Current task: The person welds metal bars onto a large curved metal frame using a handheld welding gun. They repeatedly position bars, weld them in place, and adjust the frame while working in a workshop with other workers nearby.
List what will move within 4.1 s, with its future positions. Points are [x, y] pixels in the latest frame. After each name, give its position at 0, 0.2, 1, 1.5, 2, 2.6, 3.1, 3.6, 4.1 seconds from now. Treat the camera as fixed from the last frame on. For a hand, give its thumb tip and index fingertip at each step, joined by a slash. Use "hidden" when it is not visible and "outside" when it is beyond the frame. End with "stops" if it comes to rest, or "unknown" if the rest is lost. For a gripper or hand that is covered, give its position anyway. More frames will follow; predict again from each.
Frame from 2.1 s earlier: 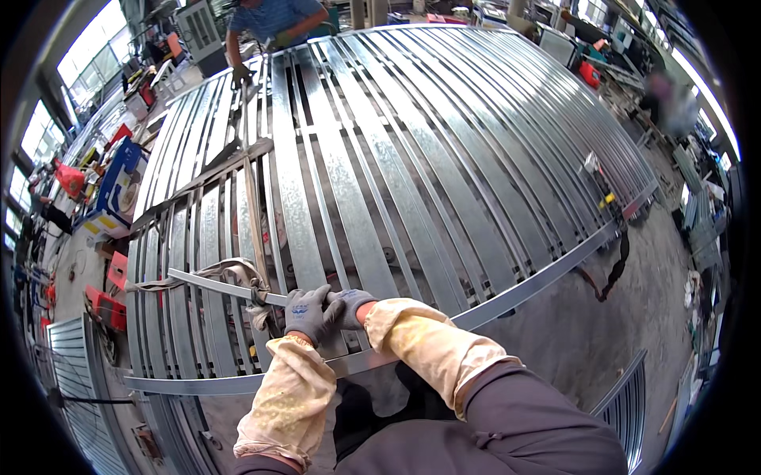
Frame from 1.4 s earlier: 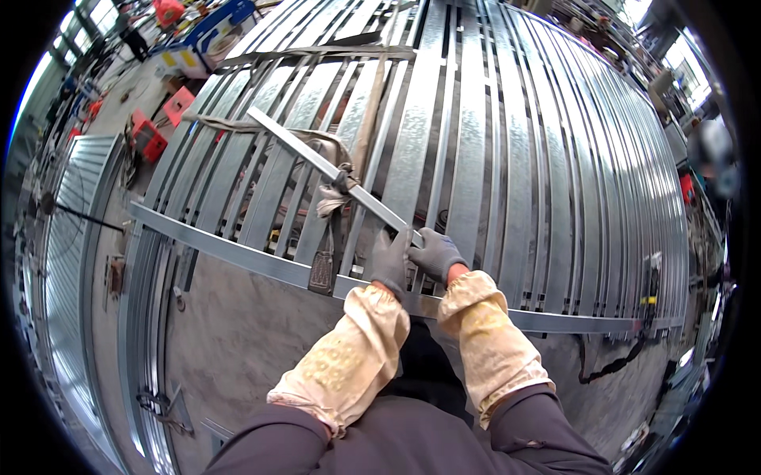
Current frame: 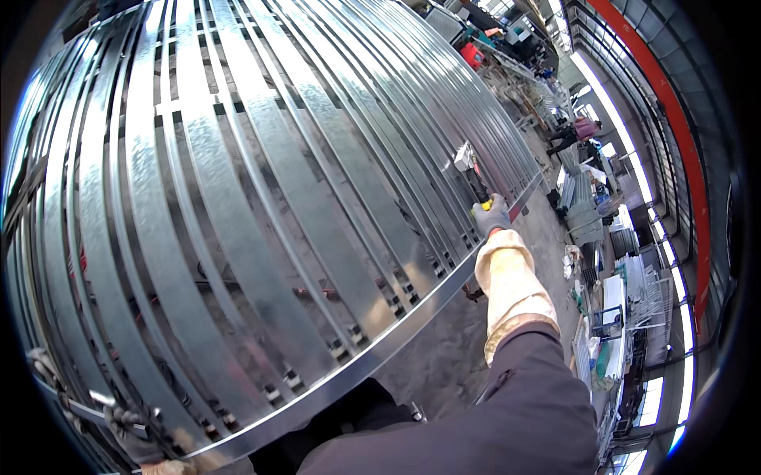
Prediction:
square steel bar with knotted strap: [71, 405] [83, 412] [62, 391] [73, 383] [78, 358] [81, 347] [84, 340] [88, 329] [83, 340]
silver handheld welding gun: [466, 160] [466, 160] [533, 177] hidden hidden [41, 346] [87, 394] [96, 399] [97, 399]
left hand: [107, 406]/[114, 412] [104, 407]/[109, 415] [110, 402]/[118, 412] [123, 386]/[129, 387] [133, 380]/[138, 378] [136, 395]/[144, 391] [140, 406]/[147, 401] [154, 397]/[152, 392] [141, 405]/[139, 400]
right hand: [476, 205]/[495, 195] [477, 194]/[497, 181] [522, 224]/[538, 204] unknown

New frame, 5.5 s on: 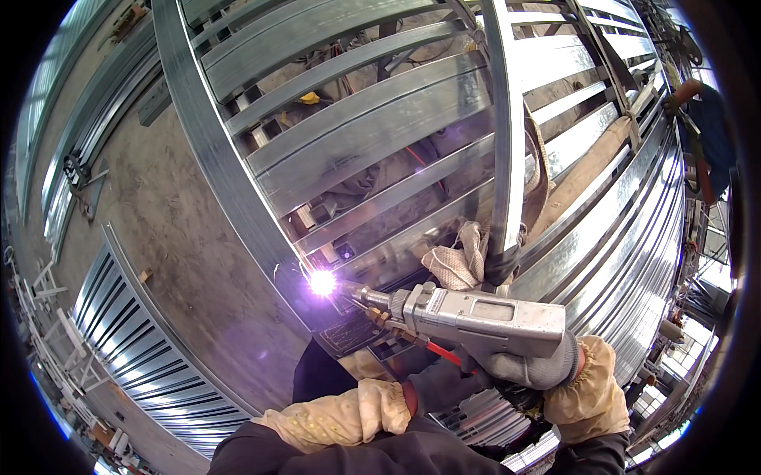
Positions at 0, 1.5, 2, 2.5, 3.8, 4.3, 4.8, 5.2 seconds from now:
square steel bar with knotted strap: [505, 226] [504, 231] [506, 233] [492, 232] [472, 235] stops
silver handheld welding gun: [487, 321] [490, 331] [492, 335] [600, 333] [545, 378] [515, 363] [509, 375] [556, 397]
left hand: [490, 380]/[496, 361] [488, 379]/[496, 370] [484, 377]/[495, 369] [489, 372]/[480, 365] [482, 373]/[479, 360] [484, 378]/[483, 366] [484, 380]/[481, 367] [487, 374]/[483, 361]
right hand: [476, 371]/[459, 324] [481, 382]/[460, 333] [484, 388]/[464, 337] [614, 373]/[583, 333] [553, 397]/[530, 370] [530, 384]/[494, 362] [523, 394]/[488, 369] [558, 421]/[536, 398]

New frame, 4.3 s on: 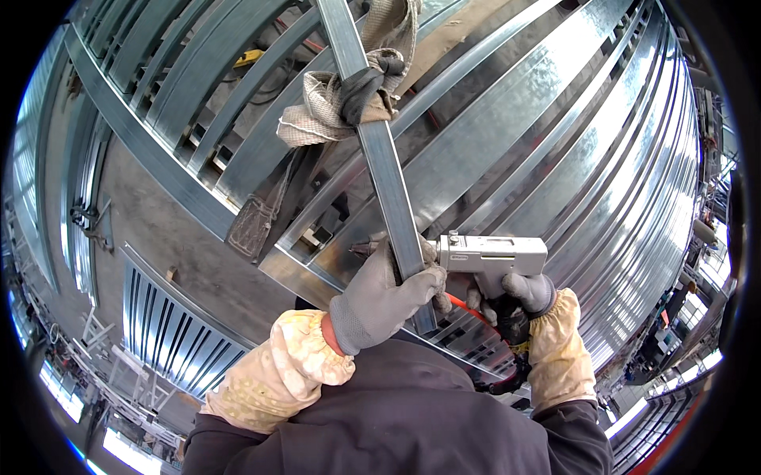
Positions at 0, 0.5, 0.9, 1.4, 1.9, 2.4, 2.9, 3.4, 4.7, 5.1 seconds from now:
square steel bar with knotted strap: [363, 97] [363, 97] [351, 94] [360, 84] [362, 85] [358, 75] [357, 91] [369, 96] [356, 85] [348, 86]
silver handheld welding gun: [491, 255] [487, 273] [563, 303] [548, 327] [508, 256] [494, 251] [484, 243] [501, 263] [514, 374] [478, 304]
left hand: [436, 276]/[434, 260] [437, 278]/[433, 262] [436, 268]/[432, 253] [435, 255]/[430, 238] [430, 248]/[434, 236] [415, 240]/[430, 226] [406, 264]/[412, 250] [447, 246]/[430, 231] [446, 249]/[453, 221] [442, 236]/[445, 214]
right hand: [513, 282]/[468, 257] [507, 299]/[462, 268] [568, 338]/[540, 305] [520, 347]/[542, 315] [474, 284]/[547, 255] [455, 270]/[532, 241] [441, 266]/[527, 231] [468, 280]/[537, 256] [496, 413]/[488, 352] [469, 349]/[449, 292]

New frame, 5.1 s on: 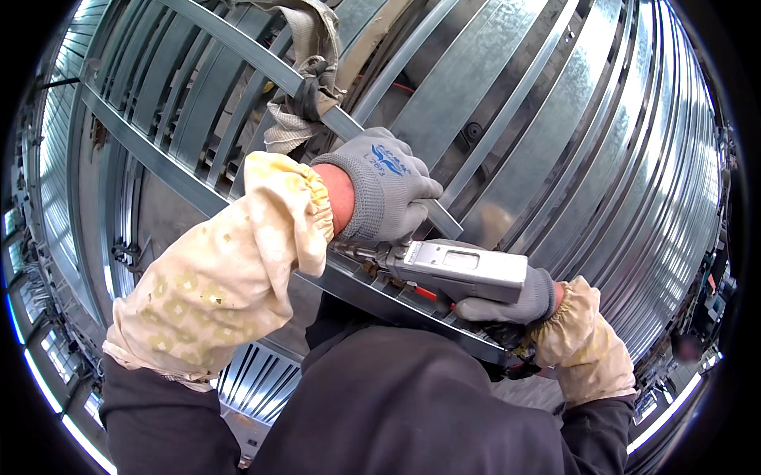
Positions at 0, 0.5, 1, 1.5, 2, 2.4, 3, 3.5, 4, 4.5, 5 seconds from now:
silver handheld welding gun: [461, 270] [431, 264] [426, 270] [428, 274] [428, 276] [429, 277] [432, 280] [434, 283] [437, 285] [441, 288] [445, 291]
left hand: [419, 208]/[425, 190] [418, 206]/[425, 189] [412, 201]/[426, 190] [408, 202]/[427, 188] stops
right hand: [457, 316]/[431, 260] [430, 305]/[404, 261] [425, 311]/[401, 267] [425, 315]/[397, 270] stops

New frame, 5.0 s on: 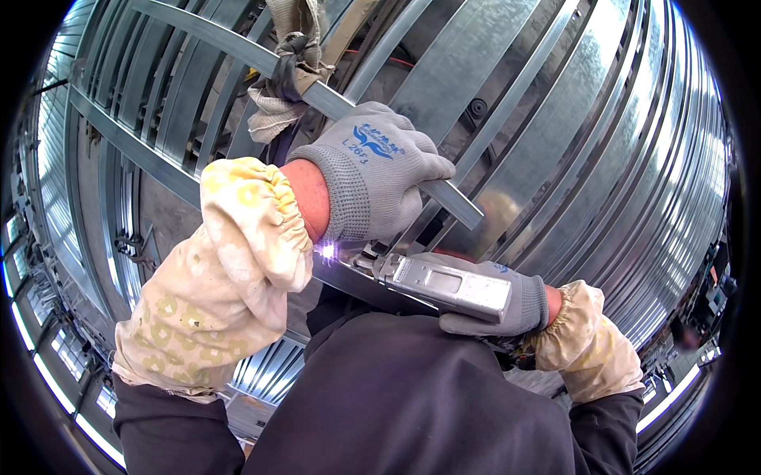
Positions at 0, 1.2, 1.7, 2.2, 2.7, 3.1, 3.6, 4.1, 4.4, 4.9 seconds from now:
silver handheld welding gun: [449, 286] [459, 292] [463, 295] [468, 299] [469, 301] [469, 301] [469, 303] [469, 304] [469, 305] [465, 313]
right hand: [441, 328]/[413, 277] [452, 331]/[424, 282] [456, 333]/[428, 287] [460, 339]/[433, 290] [461, 341]/[434, 291] [460, 339]/[437, 291] [459, 340]/[437, 289] [456, 340]/[434, 284] stops

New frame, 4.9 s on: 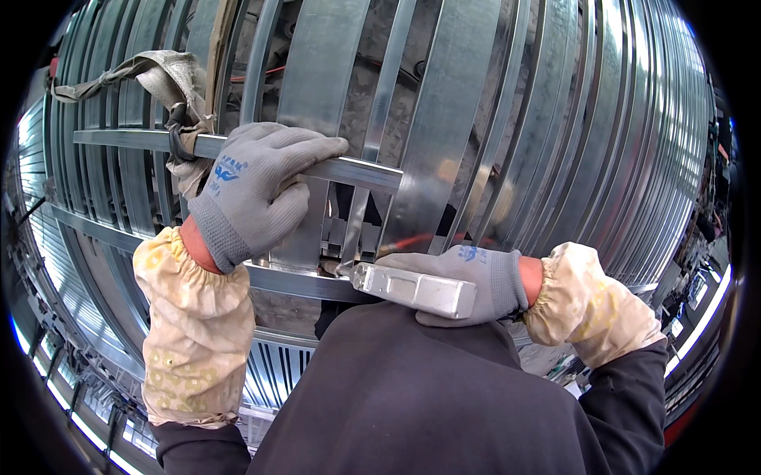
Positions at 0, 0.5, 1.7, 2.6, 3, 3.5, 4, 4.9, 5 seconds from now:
square steel bar with knotted strap: hidden hidden [173, 158] [205, 142] [192, 154] [207, 194] [199, 144] [204, 164] [209, 157]
silver handheld welding gun: [415, 291] [550, 290] [566, 106] [581, 121] stops
right hand: [420, 320]/[381, 270] [522, 310]/[514, 249] [541, 133]/[580, 104] [220, 228]/[227, 205] [197, 254]/[200, 235] [238, 287]/[228, 284] [177, 266]/[197, 250] [280, 292]/[295, 267] [306, 286]/[320, 259]

